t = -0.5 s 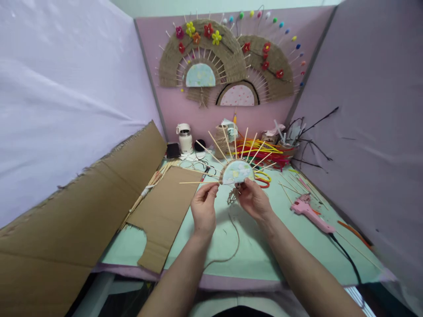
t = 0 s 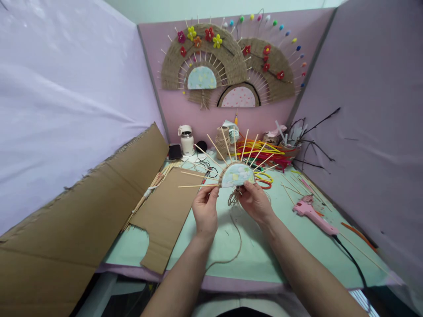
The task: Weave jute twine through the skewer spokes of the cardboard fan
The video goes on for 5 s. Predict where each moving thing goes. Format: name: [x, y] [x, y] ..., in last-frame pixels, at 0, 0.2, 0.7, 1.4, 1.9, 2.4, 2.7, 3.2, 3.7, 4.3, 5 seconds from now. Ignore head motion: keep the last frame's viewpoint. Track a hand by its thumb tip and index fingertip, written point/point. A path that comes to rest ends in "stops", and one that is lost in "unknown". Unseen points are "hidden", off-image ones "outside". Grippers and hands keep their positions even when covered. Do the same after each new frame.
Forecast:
semicircular cardboard fan with skewer spokes and attached jute twine: [237, 174] [237, 175] [237, 176] [234, 180] [235, 176] [234, 177] [234, 177] [232, 179] [231, 179] [228, 179] [227, 181]
left hand: [217, 187]/[217, 187] [216, 187]/[216, 187] [214, 186]/[214, 187] [211, 186]/[209, 189] [211, 184]/[210, 184] [213, 185]/[210, 186] [212, 185]/[210, 185] [212, 186]/[208, 187] [209, 184]/[208, 187] [192, 184]/[204, 188] [205, 182]/[205, 189]
right hand: [244, 181]/[243, 179] [243, 182]/[244, 179] [242, 184]/[245, 179] [238, 188]/[240, 182] [241, 183]/[242, 180] [239, 185]/[241, 180] [239, 185]/[240, 180] [238, 187]/[238, 182] [236, 187]/[236, 181] [233, 188]/[233, 188] [231, 190]/[233, 191]

